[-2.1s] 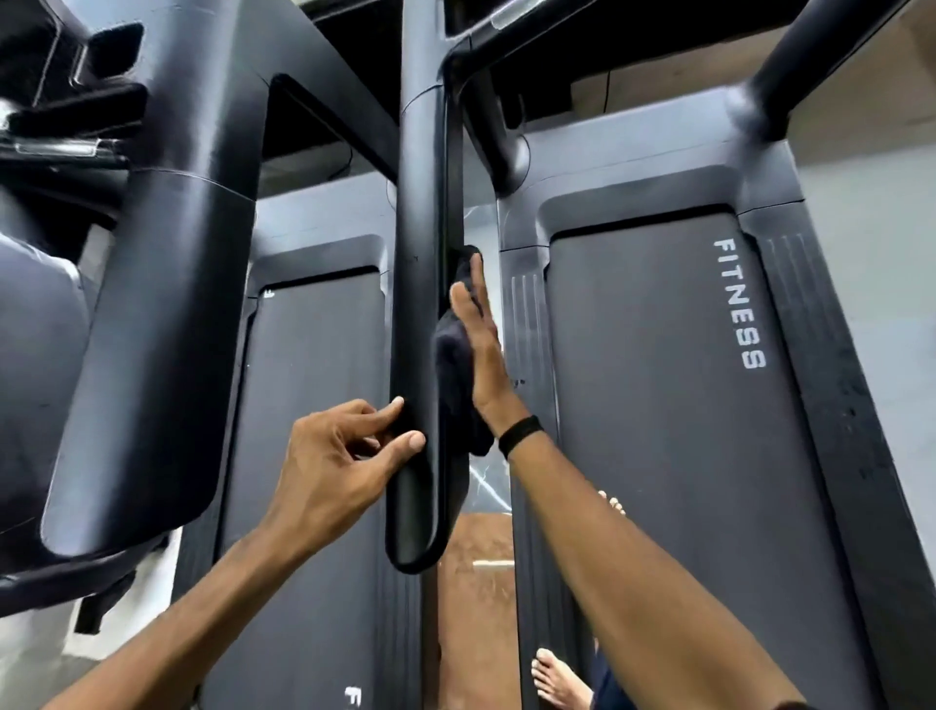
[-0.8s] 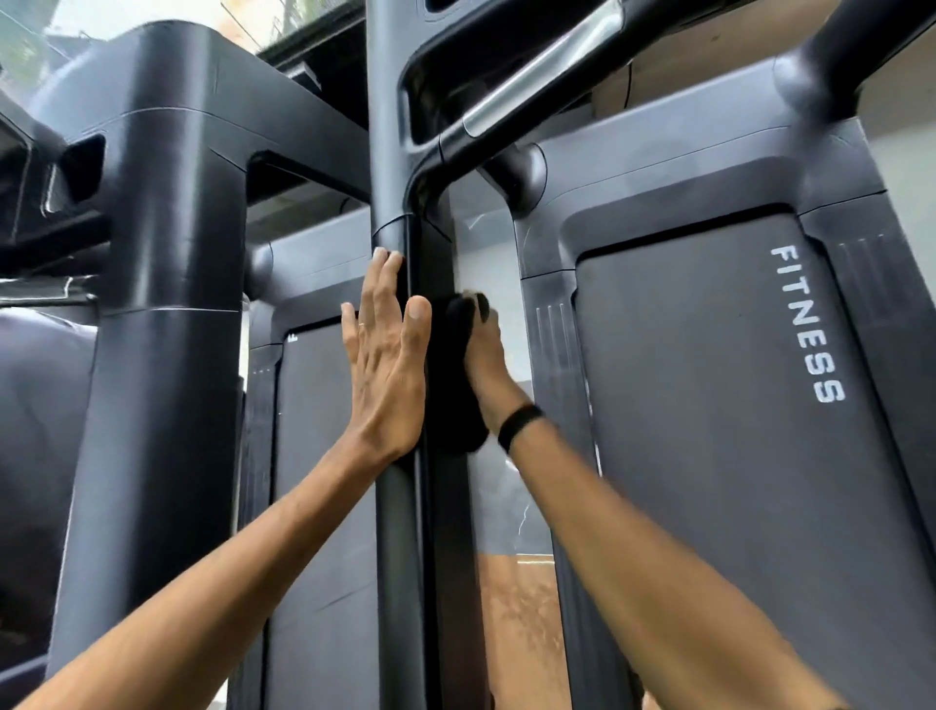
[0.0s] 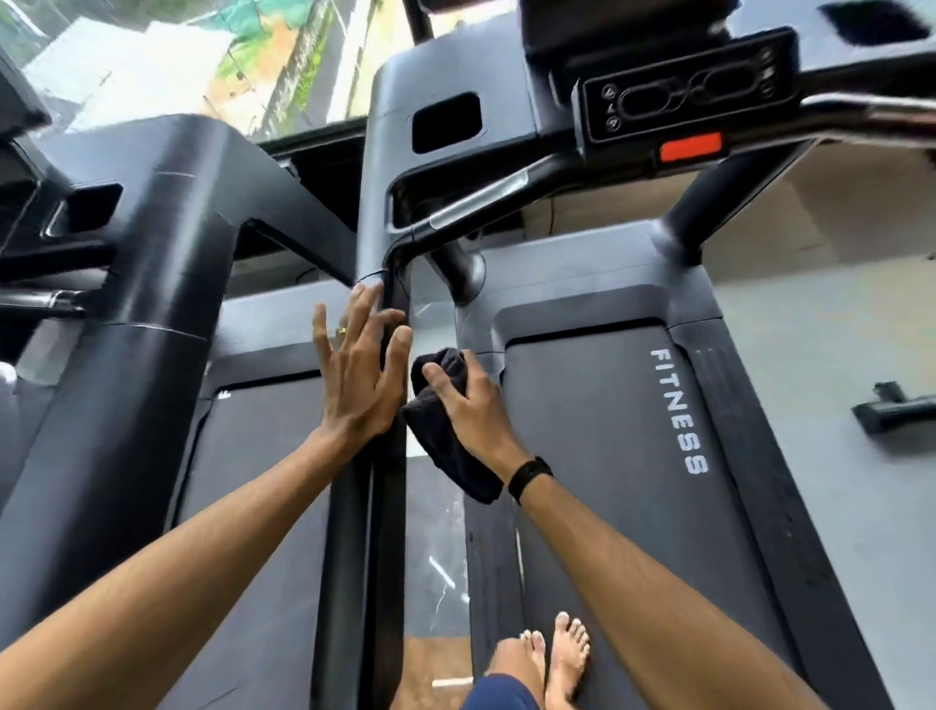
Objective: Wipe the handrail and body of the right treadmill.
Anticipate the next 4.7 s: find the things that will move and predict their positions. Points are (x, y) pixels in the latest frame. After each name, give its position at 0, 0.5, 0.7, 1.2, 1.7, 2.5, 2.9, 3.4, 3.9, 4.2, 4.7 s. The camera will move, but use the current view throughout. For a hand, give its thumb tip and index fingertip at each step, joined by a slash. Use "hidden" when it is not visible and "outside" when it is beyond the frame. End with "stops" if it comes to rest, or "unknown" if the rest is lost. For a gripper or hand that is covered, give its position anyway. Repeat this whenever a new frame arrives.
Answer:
black towel with green lining: (443, 425) (749, 442) (881, 466) outside outside outside outside outside outside outside outside
left hand: (398, 323)/(404, 321) (787, 410)/(797, 398) outside outside outside outside outside outside outside outside outside
right hand: (425, 362)/(437, 375) (822, 340)/(824, 338) outside outside outside outside outside outside outside outside outside

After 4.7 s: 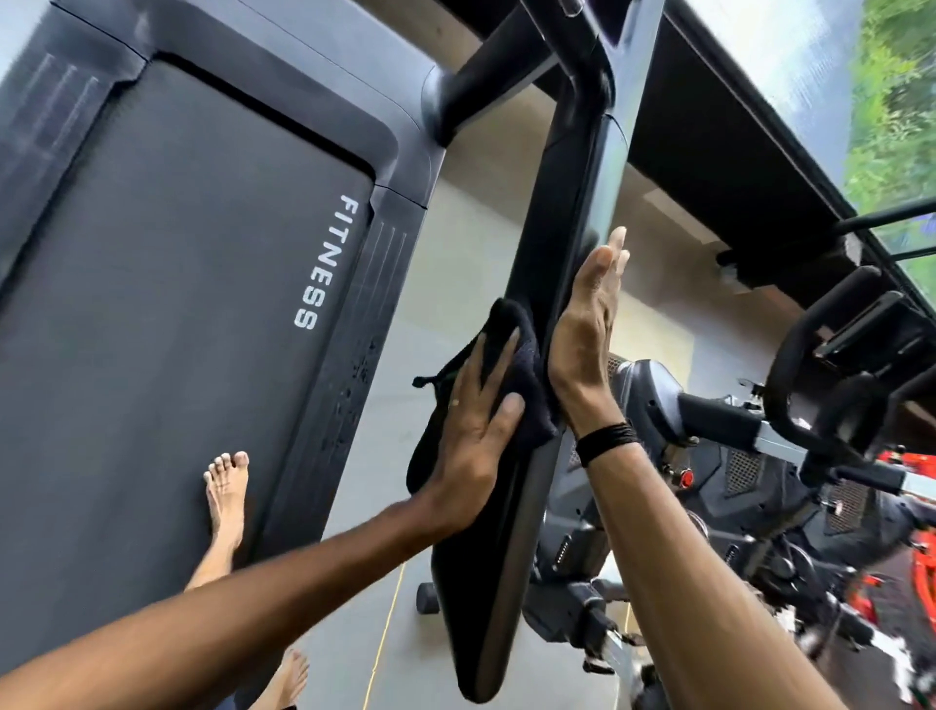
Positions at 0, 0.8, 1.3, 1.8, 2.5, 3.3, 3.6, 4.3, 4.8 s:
black towel with green lining: (490, 398) (547, 184) (548, 167) (549, 151) (479, 445) (462, 683) (524, 672) (574, 316) (613, 74)
left hand: (517, 376)/(517, 314) (590, 138)/(566, 102) unknown

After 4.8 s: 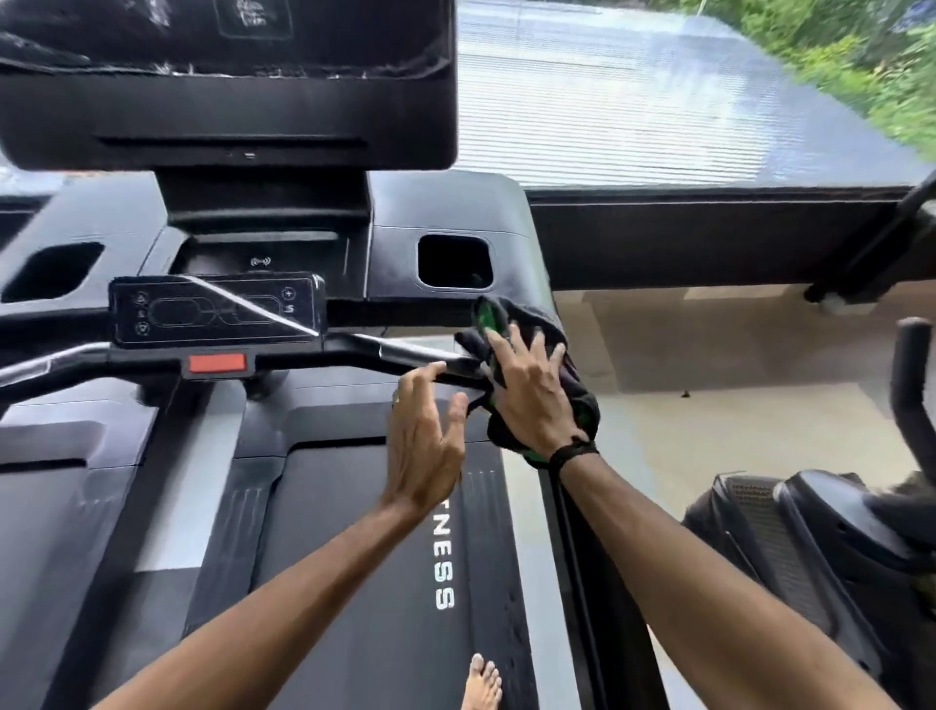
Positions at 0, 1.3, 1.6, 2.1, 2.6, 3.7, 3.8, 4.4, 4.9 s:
black towel with green lining: (529, 378) (106, 440) outside outside hidden hidden hidden hidden hidden
left hand: (450, 392)/(439, 365) (23, 362)/(52, 408) outside unknown
right hand: (484, 375)/(481, 331) (157, 385)/(180, 345) outside outside unknown

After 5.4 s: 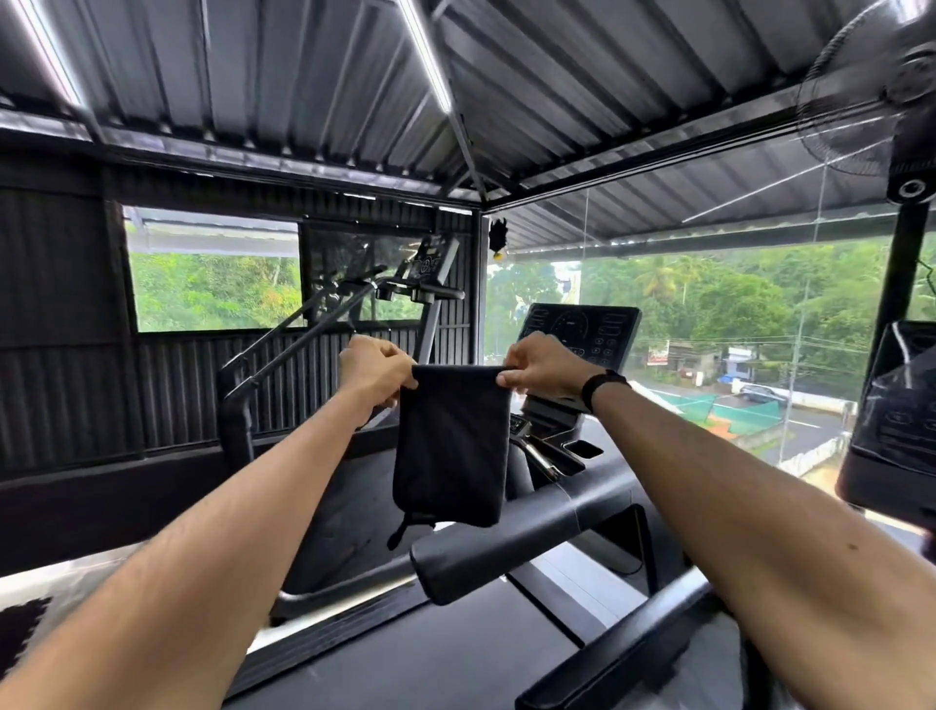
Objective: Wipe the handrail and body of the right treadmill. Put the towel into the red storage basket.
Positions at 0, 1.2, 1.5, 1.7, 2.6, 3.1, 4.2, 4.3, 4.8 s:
black towel with green lining: (453, 445) (402, 416) (369, 434) (329, 452) outside hidden hidden hidden hidden
left hand: (406, 384)/(415, 372) (365, 375)/(362, 377) (328, 428)/(316, 383) (288, 469)/(296, 406) unknown
right hand: (501, 378)/(512, 380) (422, 371)/(439, 369) (385, 437)/(405, 363) (358, 463)/(353, 386) outside unknown

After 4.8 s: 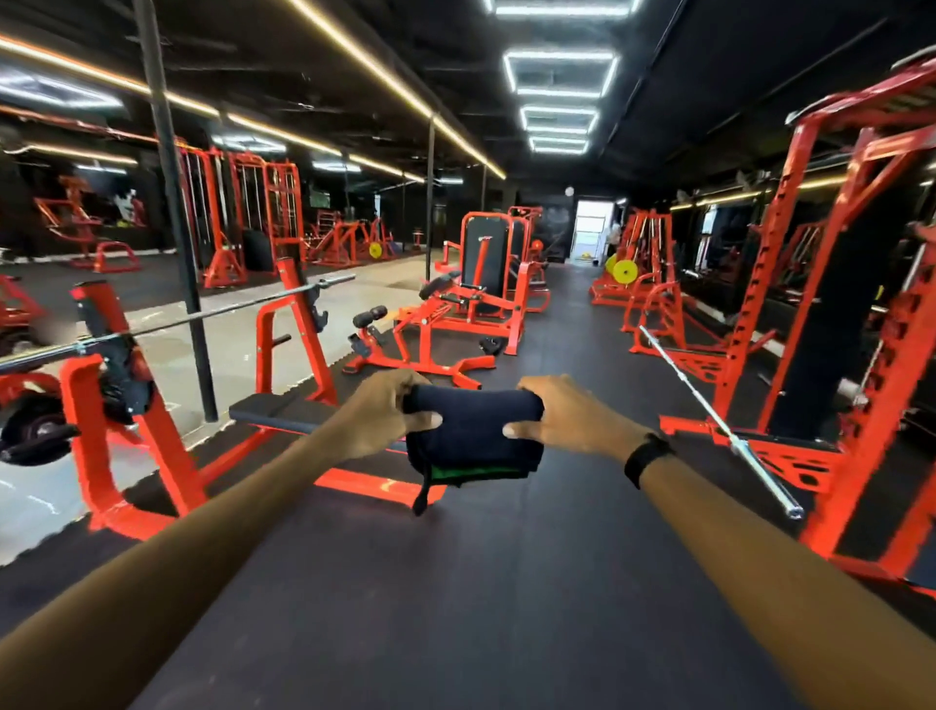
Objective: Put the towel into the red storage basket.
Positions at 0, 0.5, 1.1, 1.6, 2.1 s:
black towel with green lining: (472, 433) (509, 395) (478, 378) (460, 371) (436, 365)
left hand: (438, 422)/(431, 400) (491, 392)/(480, 387) (465, 370)/(456, 371) (446, 367)/(446, 362) (423, 362)/(421, 361)
right hand: (503, 428)/(524, 414) (525, 390)/(531, 385) (490, 375)/(496, 373) (469, 364)/(471, 367) (446, 360)/(448, 364)

